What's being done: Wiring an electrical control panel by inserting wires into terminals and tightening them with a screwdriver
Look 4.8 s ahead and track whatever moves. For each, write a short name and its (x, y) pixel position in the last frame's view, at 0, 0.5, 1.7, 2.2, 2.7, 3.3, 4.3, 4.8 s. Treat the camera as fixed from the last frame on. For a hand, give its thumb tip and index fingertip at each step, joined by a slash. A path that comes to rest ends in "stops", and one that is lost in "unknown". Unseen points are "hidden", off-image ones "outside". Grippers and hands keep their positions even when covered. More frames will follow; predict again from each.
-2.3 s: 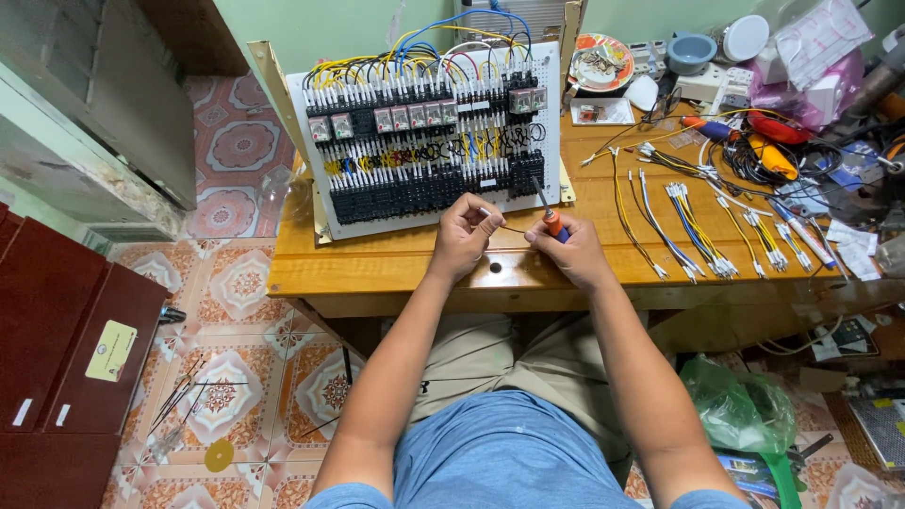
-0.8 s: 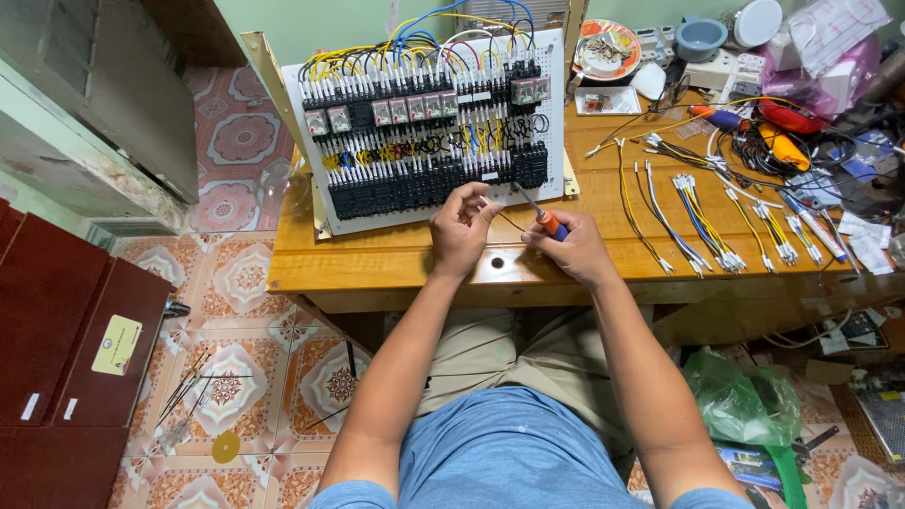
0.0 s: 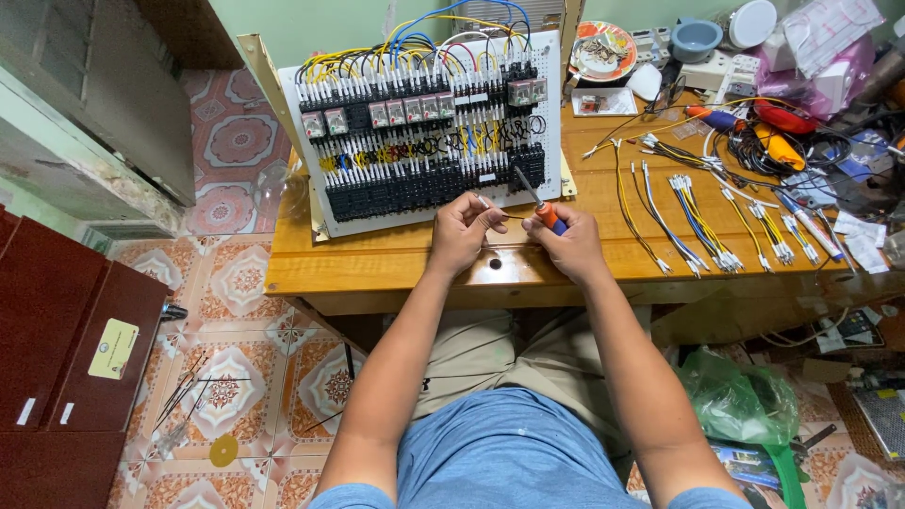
orange and blue screwdriver: (544, 212) (540, 216) (539, 217) (540, 216) (539, 219) (565, 201) (531, 211) (541, 211)
right hand: (528, 224)/(532, 224) (523, 227)/(526, 229) (520, 230)/(523, 228) (523, 229)/(525, 229) (521, 231)/(525, 230) (548, 203)/(556, 208) (514, 224)/(521, 220) (521, 225)/(532, 224)

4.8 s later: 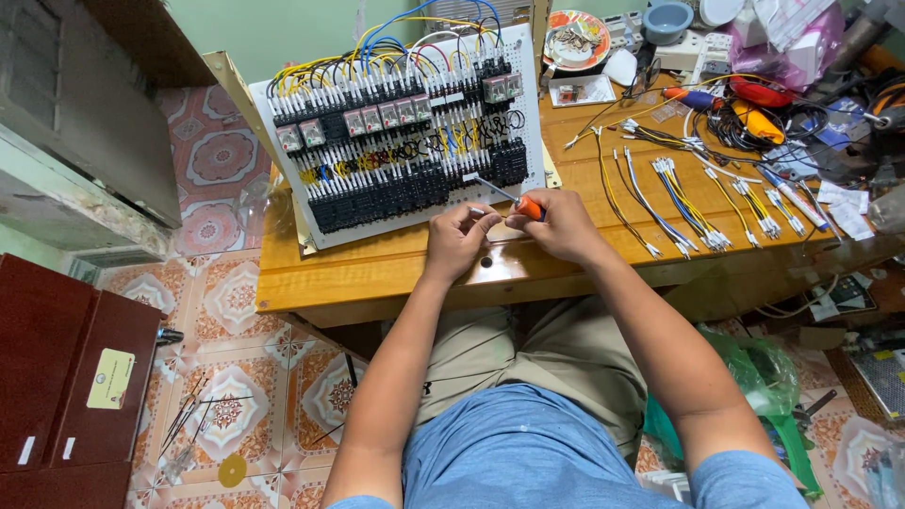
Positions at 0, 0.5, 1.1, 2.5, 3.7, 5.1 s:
orange and blue screwdriver: (526, 206) (539, 207) (684, 98) (665, 81) (398, 127) hidden
left hand: (496, 216)/(494, 213) (501, 222)/(494, 214) (511, 229)/(504, 224) (497, 214)/(494, 207) (412, 154)/(402, 145) (392, 170)/(398, 172)
right hand: (508, 222)/(519, 220) (529, 224)/(533, 216) (669, 125)/(679, 112) (669, 112)/(663, 72) (403, 130)/(400, 133) (373, 168)/(378, 165)

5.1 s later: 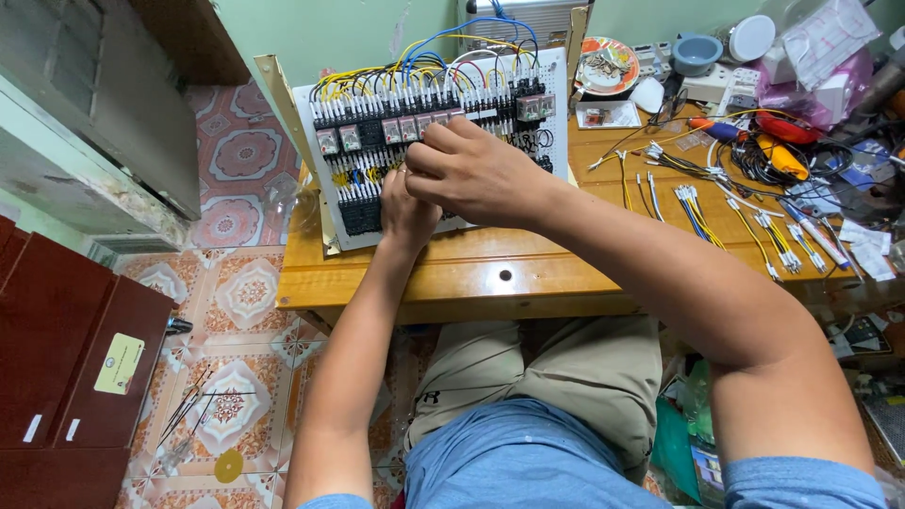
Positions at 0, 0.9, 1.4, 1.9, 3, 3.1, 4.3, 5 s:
orange and blue screwdriver: hidden hidden (430, 143) (433, 145) (452, 176) (451, 176) (443, 204) hidden
left hand: (427, 184)/(432, 186) (432, 163)/(430, 156) (428, 167)/(427, 170) (432, 163)/(431, 160) (442, 163)/(437, 159) (442, 163)/(438, 160) (452, 169)/(444, 154) (443, 162)/(444, 147)
right hand: (420, 183)/(424, 181) (416, 158)/(437, 142) (433, 150)/(416, 134) (437, 155)/(425, 140) (456, 177)/(468, 169) (456, 177)/(467, 170) (439, 220)/(445, 211) (433, 237)/(430, 238)

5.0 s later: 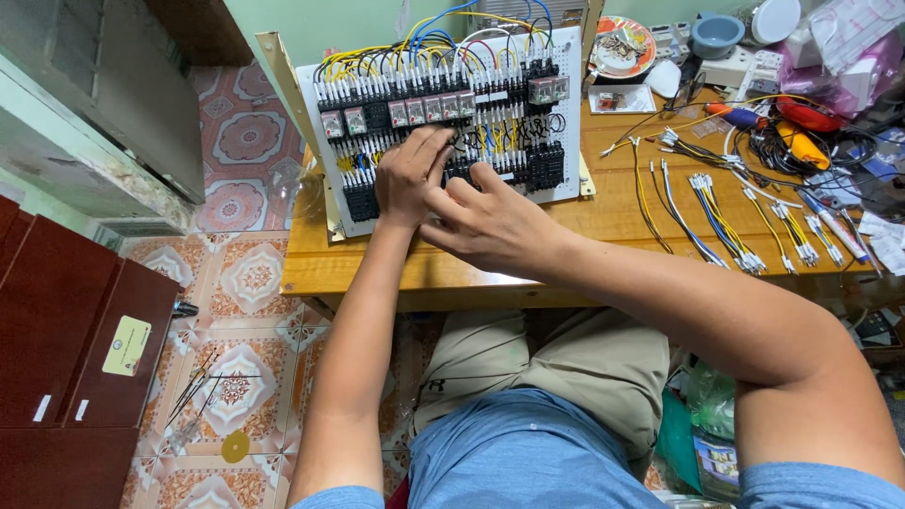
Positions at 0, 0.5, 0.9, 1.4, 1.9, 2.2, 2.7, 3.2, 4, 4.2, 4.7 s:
orange and blue screwdriver: hidden hidden (449, 192) (449, 191) (448, 190) (448, 190) hidden hidden (596, 201) (585, 208) (587, 217)
short black wire with white ends: (455, 143) (456, 143) (455, 143) (454, 144) (453, 144) (454, 144) (454, 144) (454, 144) (461, 162) (528, 200) (548, 210)
left hand: (452, 146)/(453, 130) (449, 144)/(451, 124) (451, 146)/(447, 124) (450, 146)/(445, 125) (451, 148)/(447, 125) (451, 148)/(447, 127) (451, 149)/(448, 128) (451, 148)/(447, 130) (459, 162)/(469, 150) (527, 202)/(531, 194) (547, 211)/(554, 202)
right hand: (442, 223)/(439, 224) (448, 209)/(449, 198) (449, 205)/(432, 169) (451, 212)/(439, 189) (447, 206)/(432, 166) (442, 211)/(434, 166) (442, 204)/(427, 166) (446, 216)/(445, 199) (562, 203)/(560, 193) (559, 203)/(542, 202) (553, 212)/(549, 208)

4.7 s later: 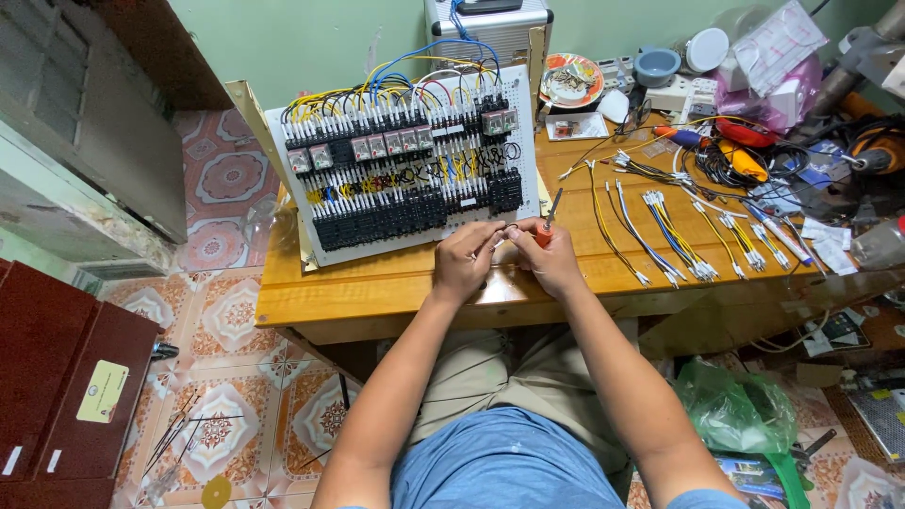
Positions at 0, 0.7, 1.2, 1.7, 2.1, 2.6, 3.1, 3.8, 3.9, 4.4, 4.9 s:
orange and blue screwdriver: (543, 236) (536, 241) (530, 243) stops
short black wire with white ends: (505, 230) (487, 231) (490, 233) (495, 235) (489, 240) (491, 233) stops
left hand: (502, 231)/(508, 223) (484, 224)/(483, 222) (473, 217)/(474, 221) (492, 229)/(485, 227) (484, 222)/(478, 224) (485, 220)/(483, 223) (494, 228)/(490, 226) stops
right hand: (510, 233)/(508, 229) (497, 245)/(499, 235) (495, 242)/(499, 236) (501, 241)/(502, 238) (493, 251)/(496, 253) (499, 245)/(500, 241) stops

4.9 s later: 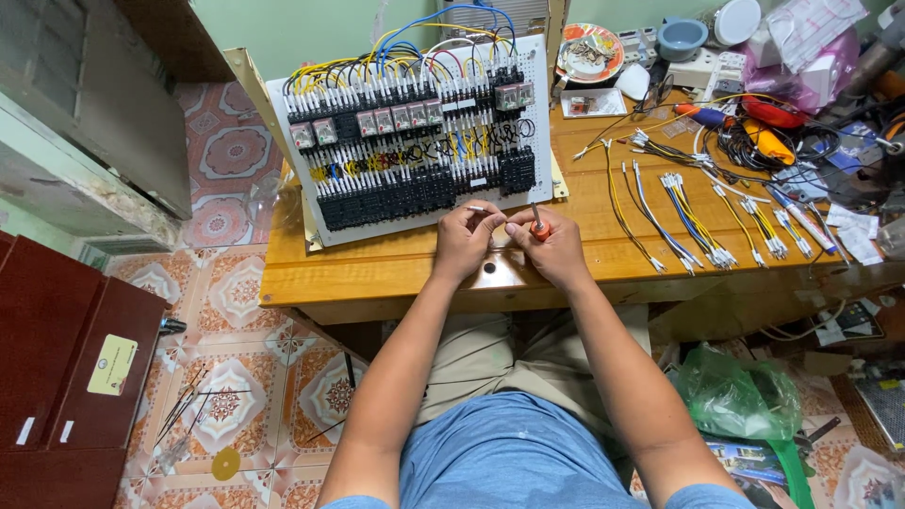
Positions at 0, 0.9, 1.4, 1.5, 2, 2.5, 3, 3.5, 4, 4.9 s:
orange and blue screwdriver: (540, 229) (693, 122) (642, 175) (622, 189) (587, 216) (584, 216) (582, 217) (591, 221) (620, 195) (700, 132)
left hand: (502, 212)/(499, 211) (515, 218)/(510, 218) (562, 220)/(557, 194) (575, 214)/(571, 192) (568, 217)/(561, 217) (559, 216)/(551, 218) (560, 216)/(550, 220) (564, 222)/(557, 223) (567, 218)/(560, 194) (559, 209)/(556, 194)
right hand: (507, 229)/(509, 222) (662, 139)/(669, 139) (616, 194)/(618, 188) (603, 203)/(603, 196) (585, 222)/(589, 219) (584, 220)/(587, 218) (590, 221)/(591, 219) (594, 223)/(594, 223) (614, 199)/(615, 194) (680, 151)/(687, 150)

